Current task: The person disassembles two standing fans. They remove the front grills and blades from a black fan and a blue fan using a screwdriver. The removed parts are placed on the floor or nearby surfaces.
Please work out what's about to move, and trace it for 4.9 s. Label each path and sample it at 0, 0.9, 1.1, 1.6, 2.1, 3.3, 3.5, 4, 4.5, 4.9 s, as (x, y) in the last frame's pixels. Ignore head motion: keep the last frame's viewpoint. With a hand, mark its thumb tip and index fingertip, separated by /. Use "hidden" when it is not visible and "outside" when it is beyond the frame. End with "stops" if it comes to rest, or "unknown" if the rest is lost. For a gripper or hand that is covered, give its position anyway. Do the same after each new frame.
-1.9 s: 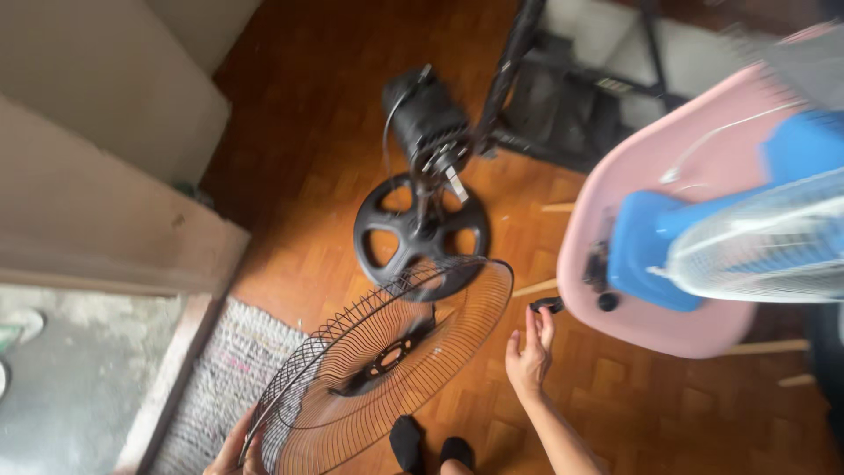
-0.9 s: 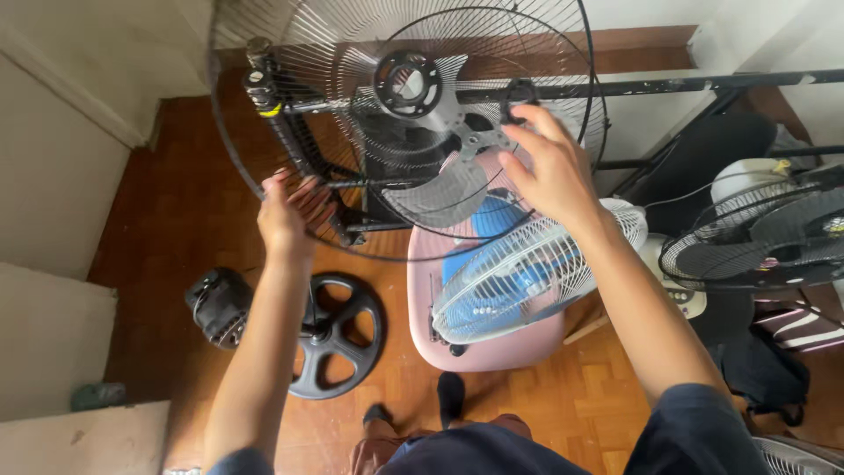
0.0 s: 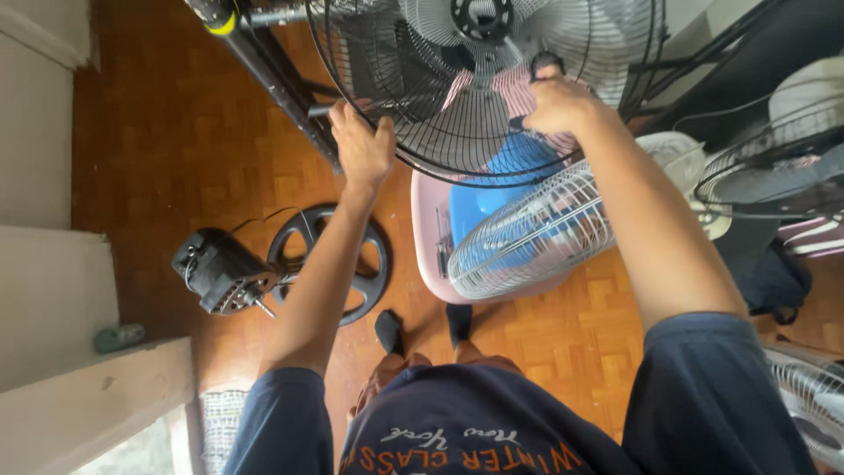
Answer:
black rear fan grille: (483, 24) (487, 46) (479, 49) (476, 49) (462, 65) (450, 33) (444, 28) (417, 15) (189, 195) (121, 454)
black front fan grille: (496, 45) (496, 45) (496, 45) (477, 68) (463, 80) (454, 39) (450, 34) (422, 28) (192, 227) outside
grey three-blade fan propeller: (488, 59) (488, 59) (488, 59) (475, 79) (465, 91) (455, 52) (450, 47) (420, 39) (199, 224) (126, 467)
black plastic lock ring: (546, 67) (554, 95) (554, 95) (551, 96) (541, 110) (522, 82) (515, 81) (507, 67) (321, 178) (209, 415)
black blade cap knob: hidden hidden hidden hidden (533, 191) (478, 120) (472, 117) (460, 114) (281, 286) outside
left hand: (384, 123)/(359, 106) (399, 138)/(382, 125) (387, 149)/(376, 131) (387, 147)/(395, 138) (401, 171)/(408, 165) (380, 146)/(380, 134) (376, 145)/(374, 129) (352, 159)/(347, 140) (222, 370)/(197, 342) outside
right hand: (528, 124)/(539, 99) (452, 312)/(451, 306) (455, 294)/(458, 290) (467, 299)/(475, 300) (542, 217)/(563, 196) (582, 79)/(585, 62) (574, 77)/(573, 64) (580, 53)/(577, 30) (379, 144)/(366, 116) (246, 372)/(232, 353)

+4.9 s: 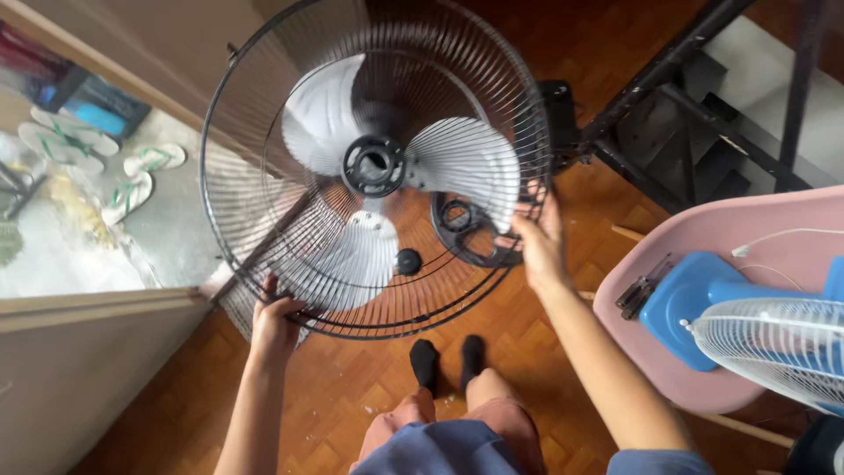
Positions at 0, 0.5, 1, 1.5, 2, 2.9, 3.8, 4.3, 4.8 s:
black rear fan grille: (374, 166) (362, 238) (391, 231) (395, 233) stops
black front fan grille: (381, 175) (363, 243) (392, 234) (396, 235) (396, 242) stops
grey three-blade fan propeller: (384, 178) (365, 242) (393, 235) (396, 235) (402, 241) stops
black plastic lock ring: (456, 214) (410, 257) (419, 251) (422, 253) hidden hidden hidden hidden hidden
black blade cap knob: (407, 261) (387, 288) (395, 265) (387, 264) (387, 276) stops
white front grille with blue badge: (781, 367) (781, 367) (781, 367) (781, 367) (781, 367) (781, 367) (735, 344) (709, 323) (699, 324)
blue desk fan: (752, 317) (752, 317) (752, 317) (752, 317) (752, 317) (752, 317) (729, 294) (707, 278) (701, 278)
left hand: (302, 303)/(287, 270) (329, 318)/(316, 302) (367, 284)/(354, 283) (377, 282)/(369, 279) (424, 267)/(426, 257) outside (718, 257)/(691, 277) (679, 247)/(650, 262) (682, 255)/(649, 265)
right hand: (518, 217)/(527, 192) (438, 270)/(441, 251) (433, 266)/(445, 250) (434, 260)/(443, 251) (496, 286)/(499, 270) outside outside outside outside

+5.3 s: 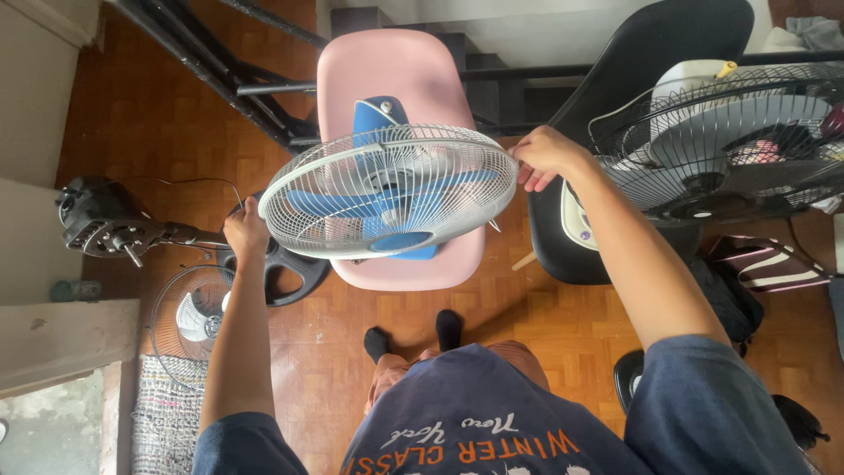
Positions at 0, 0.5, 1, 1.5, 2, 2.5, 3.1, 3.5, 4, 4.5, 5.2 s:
white front grille with blue badge: (392, 206) (391, 210) (403, 219) (422, 244) (428, 259) (419, 243) (424, 217) (433, 214) (435, 209) (433, 196) (436, 139)
blue desk fan: (386, 173) (386, 177) (396, 181) (411, 194) (417, 202) (409, 193) (408, 178) (415, 178) (417, 178) (416, 174) (398, 179)
left hand: (250, 199)/(258, 219) (249, 198)/(256, 218) (290, 244)/(309, 238) (359, 239)/(368, 234) (350, 243)/(360, 236) (332, 251)/(342, 240) (319, 254)/(328, 246) (319, 257)/(325, 249) (289, 222)/(301, 224) (281, 215)/(285, 218) (221, 161)/(224, 168)
right hand: (515, 152)/(514, 163) (525, 158)/(505, 155) (528, 196)/(517, 210) (496, 211)/(488, 221) (513, 197)/(510, 198) (507, 224)/(513, 218) (522, 208)/(523, 200) (534, 202)/(526, 194) (533, 198)/(521, 191) (524, 195)/(515, 192) (581, 171)/(572, 162)

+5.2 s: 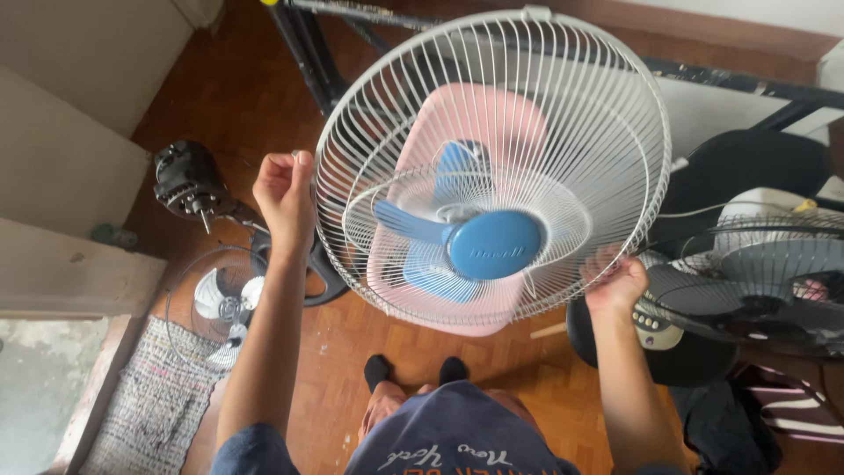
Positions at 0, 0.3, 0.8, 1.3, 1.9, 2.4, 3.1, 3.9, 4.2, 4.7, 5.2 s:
white front grille with blue badge: (493, 185) (502, 114) outside (458, 6) (465, 49) (460, 48) (429, 72) stops
blue desk fan: (455, 211) (455, 211) (455, 211) (455, 211) (455, 211) (455, 211) (455, 211) (441, 208) stops
white blade cap knob: (444, 243) (444, 243) (444, 243) (444, 243) (444, 243) (444, 243) (444, 243) (442, 247) (443, 249) (436, 252) (425, 245)
left hand: (300, 156)/(300, 162) (287, 94)/(282, 54) outside (323, 2)/outside (362, 94)/(358, 74) (363, 91)/(345, 71) (368, 235)/(359, 224) (383, 232)/(383, 230) stops
right hand: (627, 251)/(619, 241) (685, 181)/(694, 146) outside (619, 8)/(607, 24) (589, 85)/(587, 94) (581, 83)/(592, 86) (453, 258)/(460, 255) (436, 248)/(452, 259) (436, 249)/(453, 259) (453, 252)/(444, 257) (422, 256)/(447, 250)

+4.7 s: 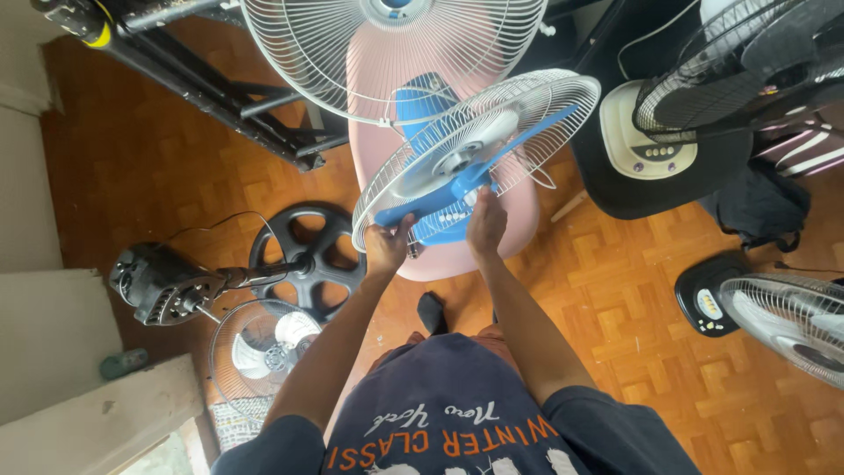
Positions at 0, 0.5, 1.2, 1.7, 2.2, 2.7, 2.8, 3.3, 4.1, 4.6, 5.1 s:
right hand: (486, 187)/(477, 197) (468, 208)/(492, 187) (477, 191)/(488, 187) (479, 188)/(478, 198) (469, 194)/(485, 188) (470, 195)/(485, 185) (480, 186)/(481, 189) (471, 189)/(483, 185) (472, 193)/(487, 184) (472, 196)/(492, 187) (465, 198)/(491, 183)

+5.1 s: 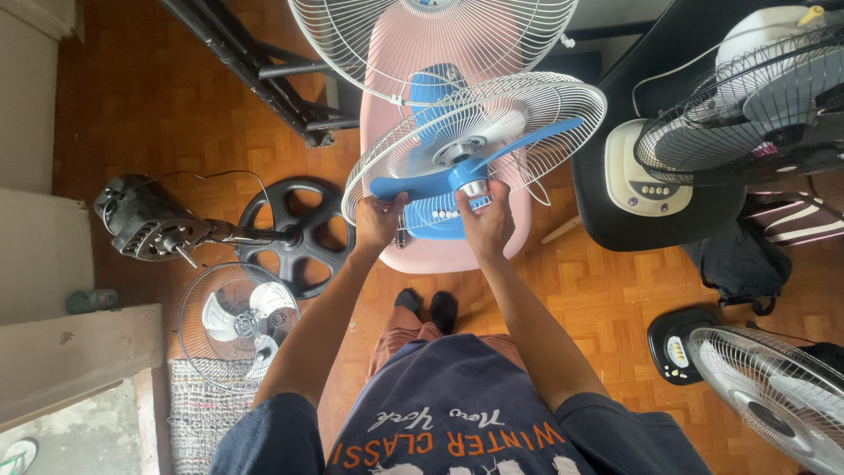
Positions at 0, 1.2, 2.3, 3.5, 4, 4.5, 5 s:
right hand: (458, 197)/(485, 188) (462, 195)/(483, 190) (454, 201)/(485, 190) (461, 190)/(484, 187) (483, 181)/(467, 198) (483, 181)/(466, 197) (471, 186)/(475, 193)

